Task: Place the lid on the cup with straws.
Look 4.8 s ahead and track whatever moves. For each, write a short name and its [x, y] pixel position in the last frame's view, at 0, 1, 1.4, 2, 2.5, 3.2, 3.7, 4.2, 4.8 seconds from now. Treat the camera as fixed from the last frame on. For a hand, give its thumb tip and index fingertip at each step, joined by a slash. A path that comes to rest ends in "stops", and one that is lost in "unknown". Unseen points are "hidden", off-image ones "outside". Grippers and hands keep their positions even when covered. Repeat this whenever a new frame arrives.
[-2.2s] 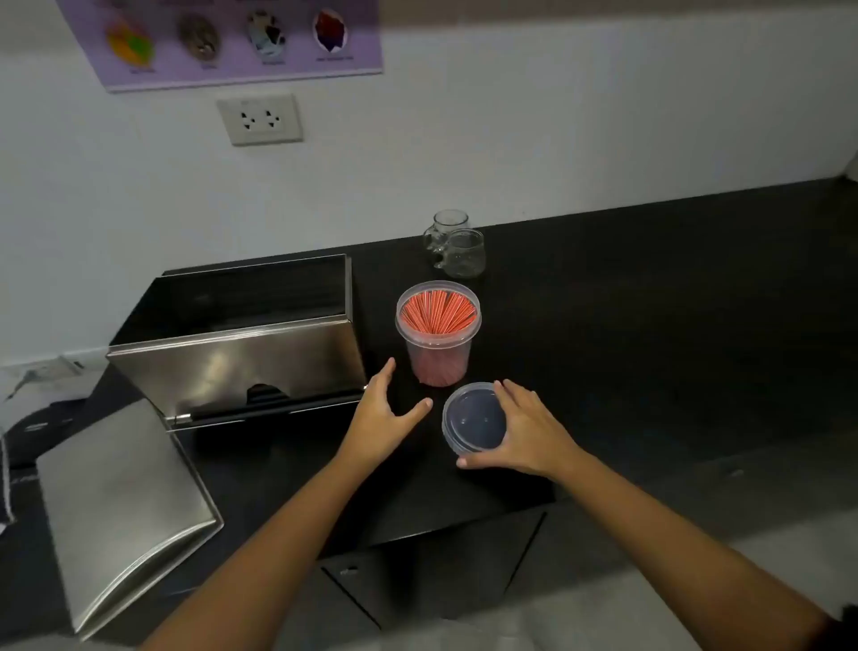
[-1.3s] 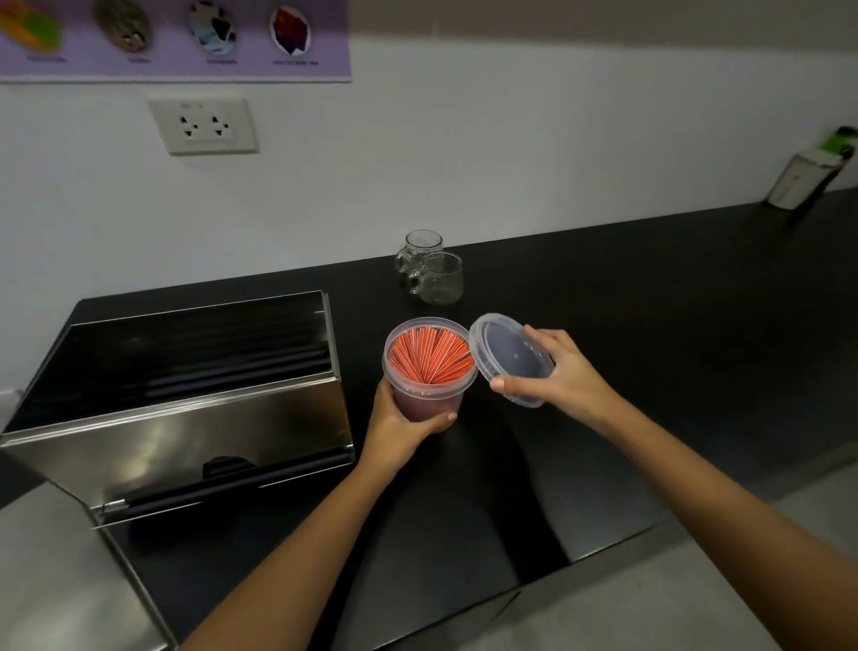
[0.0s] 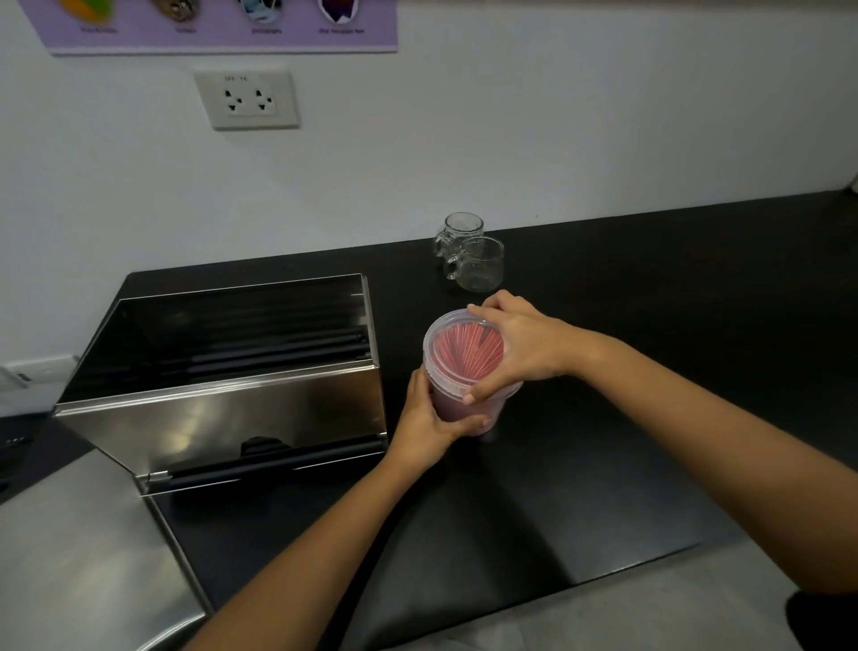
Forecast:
left hand: [488, 422]/[443, 358] [488, 422]/[445, 362] [492, 422]/[446, 359] [489, 424]/[444, 360] [489, 421]/[446, 361] [492, 432]/[446, 365] [470, 504]/[453, 450] [405, 539]/[415, 516] [96, 584]/[106, 577]
right hand: [464, 400]/[462, 302] [451, 399]/[473, 315] [469, 388]/[453, 303] [478, 403]/[463, 302] [466, 403]/[467, 310] [467, 397]/[483, 305] [518, 393]/[535, 326] [501, 435]/[503, 359] [253, 562]/[279, 489]

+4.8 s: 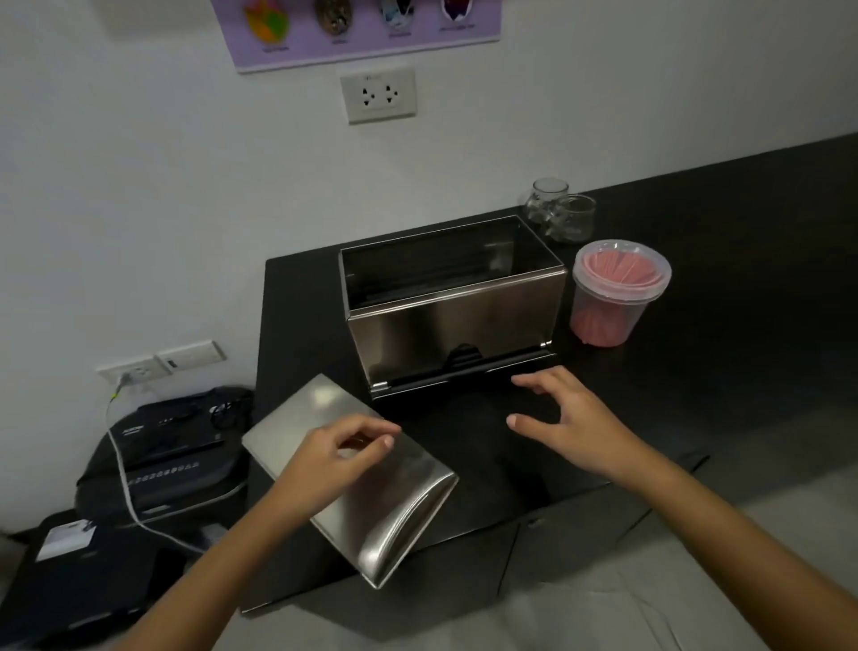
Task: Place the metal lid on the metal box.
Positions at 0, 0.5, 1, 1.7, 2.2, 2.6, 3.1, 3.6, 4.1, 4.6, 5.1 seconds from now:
curved stainless steel lid: [351, 479] [356, 474] [355, 474] [354, 485] [347, 485] [337, 473] [359, 465] [368, 416] [434, 274] [443, 227] [446, 248]
left hand: [391, 440]/[402, 432] [311, 419]/[278, 388] [318, 421]/[285, 390] [316, 431]/[285, 402] [295, 422]/[273, 407] [282, 427]/[276, 427] [280, 446]/[275, 439] [251, 420]/[252, 398] [326, 275]/[320, 269] [344, 233]/[332, 242] [357, 242]/[359, 267]
right hand: [506, 415]/[504, 369] [409, 520]/[437, 440] [410, 527]/[436, 453] [419, 530]/[446, 489] [378, 528]/[396, 518] [399, 487]/[395, 496] [437, 461]/[451, 448] [477, 392]/[487, 361] [548, 238]/[549, 214] [518, 175]/[518, 164] [510, 203]/[510, 202]

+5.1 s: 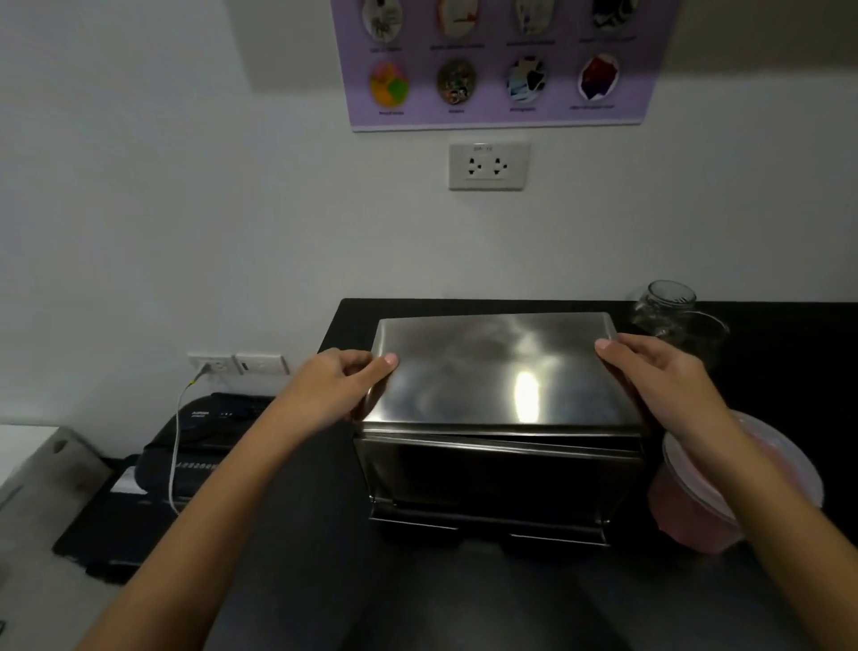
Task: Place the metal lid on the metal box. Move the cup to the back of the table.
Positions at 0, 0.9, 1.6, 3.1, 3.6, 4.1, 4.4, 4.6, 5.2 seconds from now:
curved stainless steel lid: [499, 373] [494, 388] [494, 388] [495, 393] [494, 391] [494, 392] [487, 395] stops
left hand: [394, 347]/[394, 369] [396, 355]/[387, 359] [403, 359]/[390, 371] [384, 350]/[403, 365] [398, 338]/[400, 354] [395, 336]/[398, 342] [429, 296]/[436, 281] [528, 316]/[546, 304] [707, 377]/[730, 353]
right hand: [595, 342]/[599, 332] [594, 357]/[599, 354] [595, 360]/[605, 351] [600, 366]/[586, 376] [587, 344]/[578, 362] [590, 342]/[584, 360] [655, 336]/[641, 333] [753, 372]/[729, 368] outside/[846, 371]

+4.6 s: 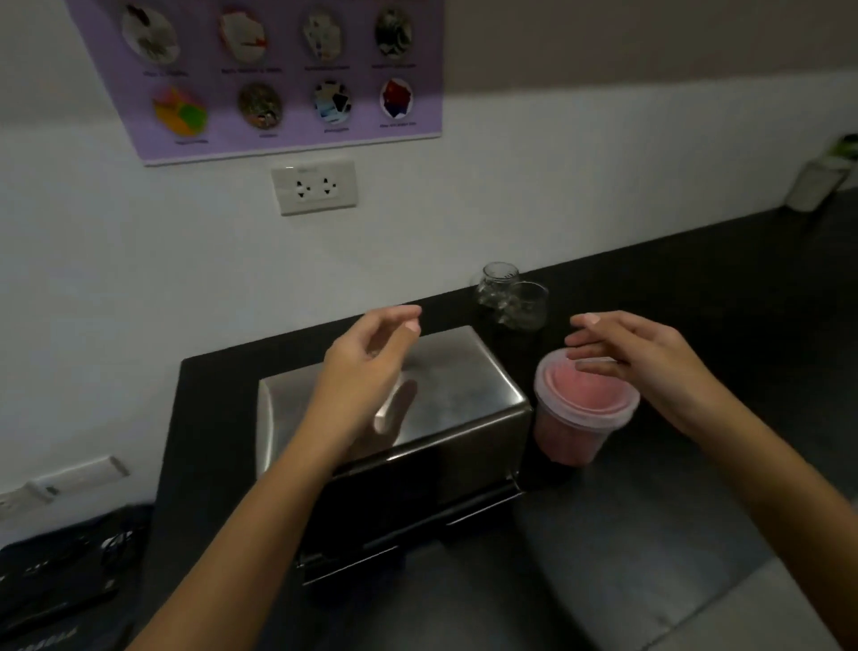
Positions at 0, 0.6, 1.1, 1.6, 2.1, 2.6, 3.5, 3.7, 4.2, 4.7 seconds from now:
clear plastic cup of red straws: [581, 413] [581, 413] [581, 413] [581, 413] [560, 392] [518, 355] [472, 317] [467, 310] [460, 302] [460, 300]
round clear plastic lid: [587, 387] [587, 387] [587, 387] [575, 395] [555, 373] [513, 333] [467, 296] [463, 290] [457, 282] [458, 280]
left hand: [413, 320]/[426, 305] [559, 329]/[568, 306] [651, 404]/[604, 367] [619, 443]/[557, 397] [574, 421]/[530, 383] [536, 369]/[492, 348] [478, 324]/[450, 323] [470, 317]/[445, 317] [461, 309]/[437, 309] [461, 307]/[438, 307]
right hand: [586, 316]/[570, 319] [647, 303]/[632, 300] [642, 355]/[633, 335] [628, 441]/[592, 394] [593, 416]/[568, 365] [544, 371]/[529, 333] [488, 328]/[480, 304] [483, 320]/[476, 298] [476, 310]/[471, 289] [475, 306]/[471, 288]

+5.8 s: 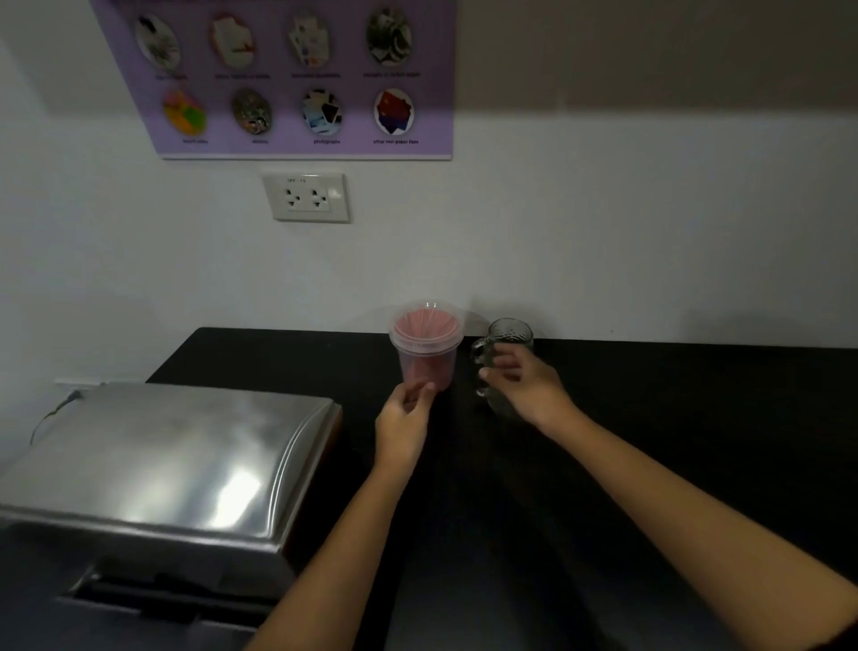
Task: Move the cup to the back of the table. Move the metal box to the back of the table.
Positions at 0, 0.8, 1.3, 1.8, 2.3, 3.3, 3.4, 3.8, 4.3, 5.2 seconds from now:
curved stainless steel lid: [172, 460] [172, 460] [172, 460] [172, 460] [213, 444] [258, 358] [261, 353] [275, 324] [283, 300] [288, 287]
stainless steel dispenser box: [181, 553] [181, 553] [181, 553] [181, 553] [181, 529] [251, 419] [253, 412] [265, 378] [277, 349] [286, 334]
left hand: [433, 382]/[431, 379] [364, 373]/[363, 351] [33, 410]/[35, 388] outside/[47, 431] [69, 554]/[115, 461] [170, 436]/[181, 409] [177, 426]/[187, 399] [201, 384]/[212, 354] [221, 356]/[236, 328] [233, 337]/[247, 321]
right hand: [479, 369]/[491, 343] [433, 407]/[447, 367] [241, 466]/[279, 403] [136, 587]/[300, 454] [241, 579]/[311, 499] [305, 450]/[341, 418] [305, 443]/[338, 416] [316, 404]/[340, 383] [325, 374]/[346, 342] [331, 356]/[355, 327]

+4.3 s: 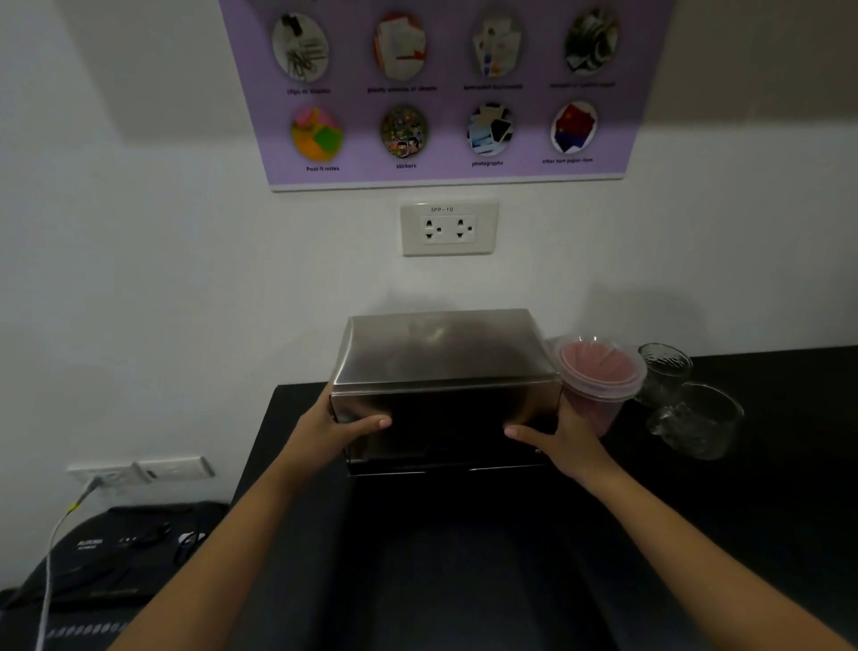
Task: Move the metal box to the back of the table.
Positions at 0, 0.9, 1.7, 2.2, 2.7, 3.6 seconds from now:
curved stainless steel lid: [442, 349] [440, 333] stops
stainless steel dispenser box: [445, 409] [443, 389] stops
left hand: [388, 428]/[369, 387] [391, 401]/[372, 375] [375, 424]/[348, 398] [498, 465]/[488, 449] [595, 419]/[554, 404] [583, 389]/[576, 382]
right hand: [507, 433]/[522, 392] [499, 409]/[518, 371] [516, 419]/[531, 387] [630, 428]/[630, 411] [645, 371]/[641, 362] [632, 363]/[619, 360]

